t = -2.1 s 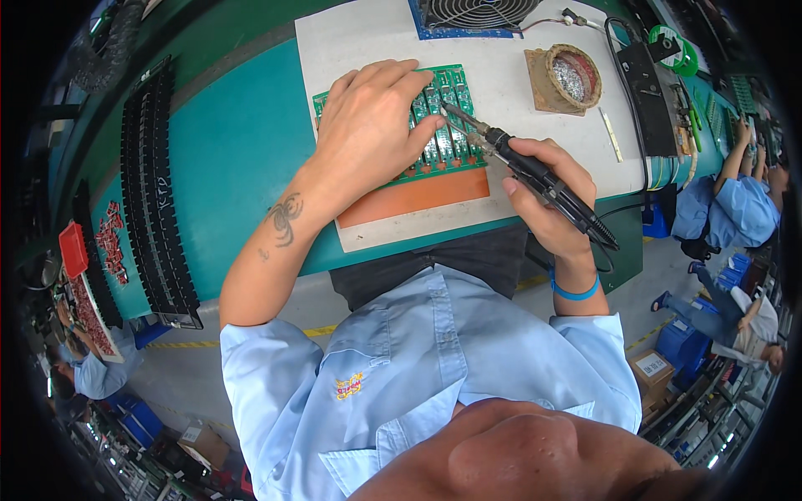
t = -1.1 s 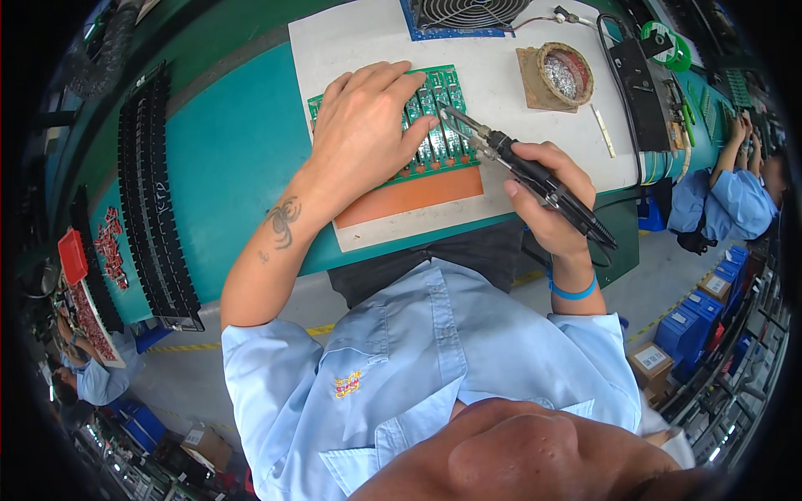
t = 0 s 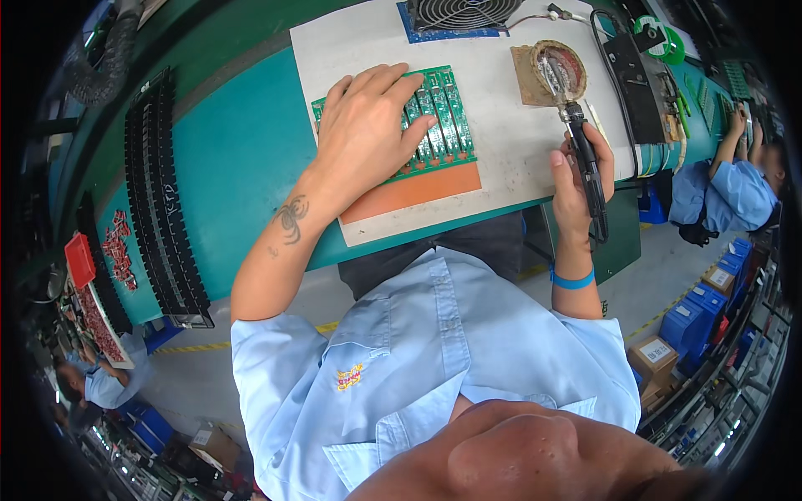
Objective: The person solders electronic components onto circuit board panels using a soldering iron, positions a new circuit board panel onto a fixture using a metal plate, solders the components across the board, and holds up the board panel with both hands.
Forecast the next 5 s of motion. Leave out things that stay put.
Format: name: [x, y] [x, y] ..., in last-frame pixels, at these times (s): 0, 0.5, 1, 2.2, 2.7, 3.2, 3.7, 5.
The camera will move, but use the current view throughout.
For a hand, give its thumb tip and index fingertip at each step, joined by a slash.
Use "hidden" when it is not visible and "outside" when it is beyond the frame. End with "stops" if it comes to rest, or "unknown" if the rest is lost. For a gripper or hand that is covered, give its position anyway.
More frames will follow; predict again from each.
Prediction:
black soldering iron: [581, 148] [517, 175] [508, 166] [516, 173] [498, 166] [500, 168] [504, 173] [511, 170]
left hand: [420, 116]/[414, 79] [412, 119]/[405, 80] [404, 126]/[400, 88] [403, 121]/[397, 82] [394, 127]/[390, 89] stops
right hand: [552, 155]/[581, 126] [495, 194]/[497, 149] [489, 183]/[484, 143] [496, 192]/[499, 148] [480, 186]/[475, 146] [479, 187]/[475, 146] [485, 194]/[484, 152] [490, 191]/[491, 149]

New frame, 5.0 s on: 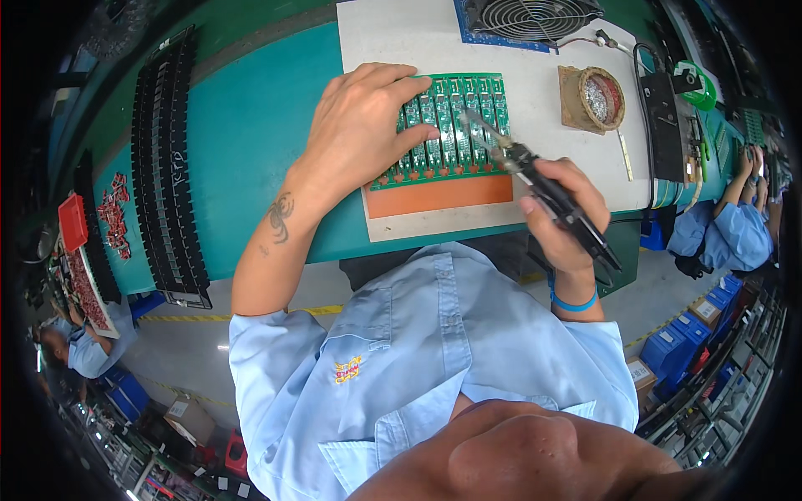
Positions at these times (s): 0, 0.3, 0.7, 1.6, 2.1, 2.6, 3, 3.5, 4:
black soldering iron: [544, 187] [620, 168] [529, 188] [511, 178] [539, 188] [614, 173] [503, 189] [499, 179] [502, 182]
right hand: [519, 204]/[529, 163] [590, 171]/[617, 149] [511, 207]/[522, 165] [486, 195]/[491, 155] [512, 205]/[525, 167] [574, 190]/[611, 160] [483, 209]/[485, 168] [477, 199]/[479, 158] [480, 202]/[483, 160]

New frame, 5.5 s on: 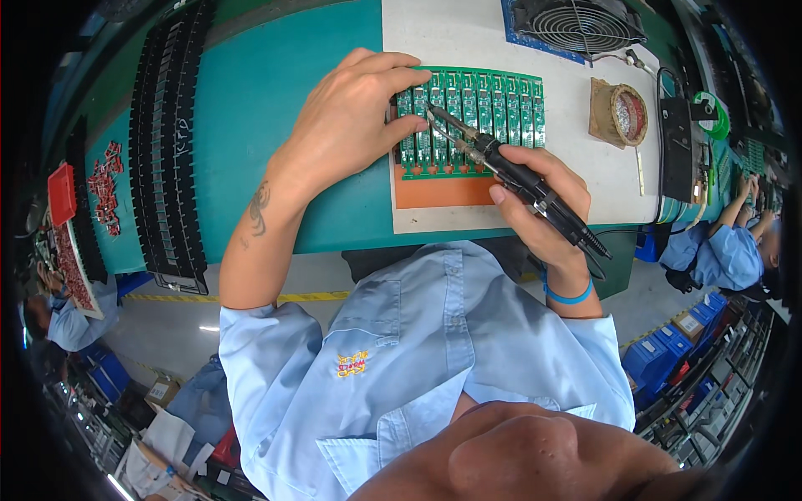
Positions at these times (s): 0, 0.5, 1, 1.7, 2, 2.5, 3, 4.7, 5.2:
black soldering iron: [520, 179] [564, 197] [609, 192] [507, 176] [505, 176] [510, 182] [643, 195] hidden [614, 188]
green circuit board panel: [469, 123] [469, 123] [469, 123] [469, 123] [469, 123] [469, 123] [469, 125] [470, 115] [441, 104]
orange fixture plate: [451, 193] [451, 193] [451, 193] [451, 193] [451, 193] [451, 193] [461, 189] [374, 174] [345, 121]
left hand: [409, 119]/[418, 79] [406, 118]/[414, 78] [397, 114]/[402, 73] [391, 114]/[398, 74] [390, 115]/[397, 75] [390, 114]/[398, 74] [385, 120]/[394, 78] [503, 215]/[515, 180] [423, 240]/[428, 200]
right hand: [494, 194]/[500, 152] [542, 213]/[562, 175] [581, 200]/[617, 171] [485, 192]/[488, 150] [484, 195]/[486, 151] [487, 201]/[490, 156] [612, 195]/[641, 179] unknown

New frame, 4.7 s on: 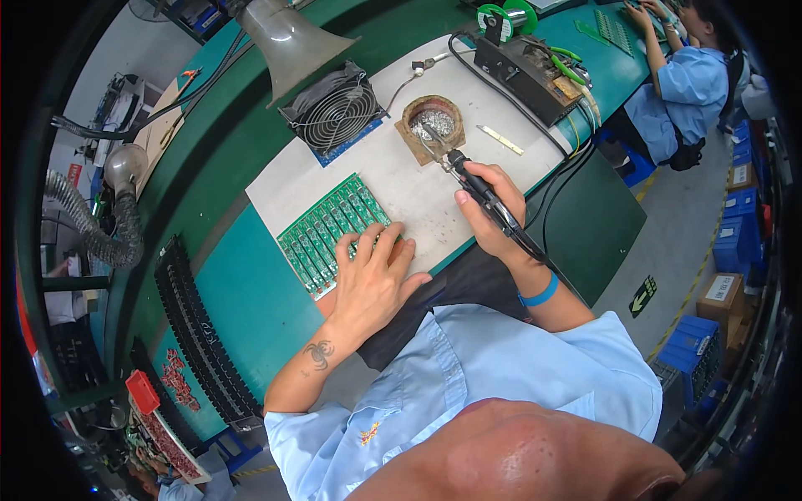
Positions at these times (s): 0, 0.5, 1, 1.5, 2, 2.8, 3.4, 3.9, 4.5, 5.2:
black soldering iron: hidden [481, 180] [480, 177] [477, 185] [463, 256] [453, 262] [468, 243] [485, 166] [490, 166] [484, 174]
green circuit board panel: [336, 234] [318, 240] [307, 245] [314, 244] [316, 239] [319, 239] [317, 237] [318, 241] [320, 238] [322, 234]
orange fixture plate: [327, 303] [284, 284] [254, 283] [263, 275] [266, 264] [268, 265] [264, 264] [265, 268] [298, 283] [287, 265]
left hand: [420, 275]/[406, 245] [375, 328]/[360, 301] [369, 279]/[352, 245] [356, 218]/[350, 193] [355, 260]/[364, 229] [350, 267]/[367, 235] [348, 265]/[364, 235] [351, 267]/[364, 233] [347, 311]/[290, 272] [322, 308]/[279, 271]

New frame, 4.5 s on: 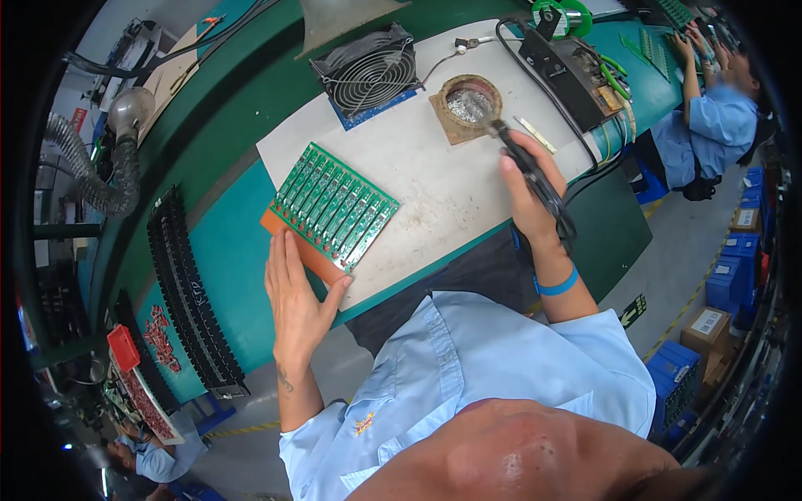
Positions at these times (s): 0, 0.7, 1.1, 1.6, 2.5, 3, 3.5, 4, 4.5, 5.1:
black soldering iron: [523, 160] [514, 168] [512, 168] [516, 154] [464, 246] [466, 254] [465, 260] [462, 259] [459, 255] [456, 251]
orange fixture plate: [306, 252] [296, 231] [281, 206] [289, 218] [297, 234] [302, 252] [306, 252] stops
left hand: [349, 286]/[295, 239] [323, 280]/[283, 235] [287, 262]/[253, 223] [276, 176]/[269, 155] [286, 181]/[278, 154] [287, 190]/[282, 161] stops
right hand: [504, 169]/[516, 138] [495, 172]/[500, 144] [493, 174]/[497, 146] [504, 168]/[510, 139] [464, 264]/[450, 228] [464, 282]/[446, 244] [459, 284]/[442, 251] [460, 283]/[440, 250] unknown

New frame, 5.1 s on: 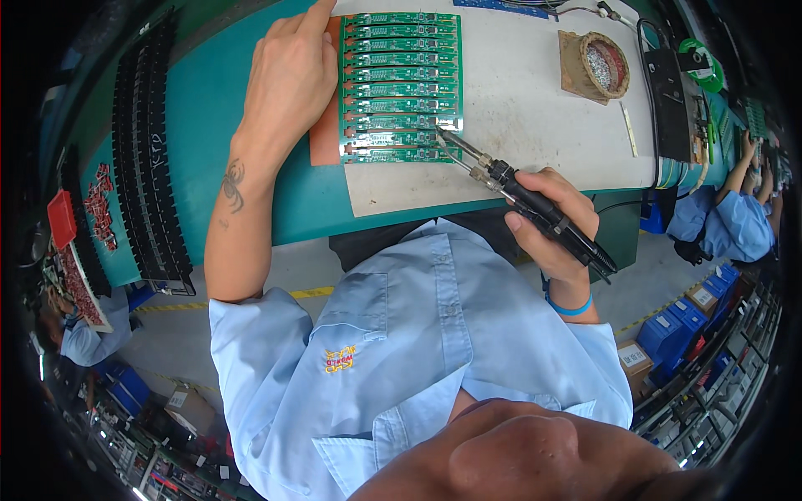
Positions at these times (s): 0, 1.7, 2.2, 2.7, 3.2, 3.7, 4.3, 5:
black soldering iron: [528, 199] hidden hidden [537, 176] [531, 174] [553, 172] [572, 164] [539, 178]
green circuit board panel: [401, 88] [408, 89] [407, 90] [407, 90] [405, 89] [404, 88] [409, 93] [414, 98]
left hand: [326, 36]/[335, 2] [334, 41]/[353, 4] stops

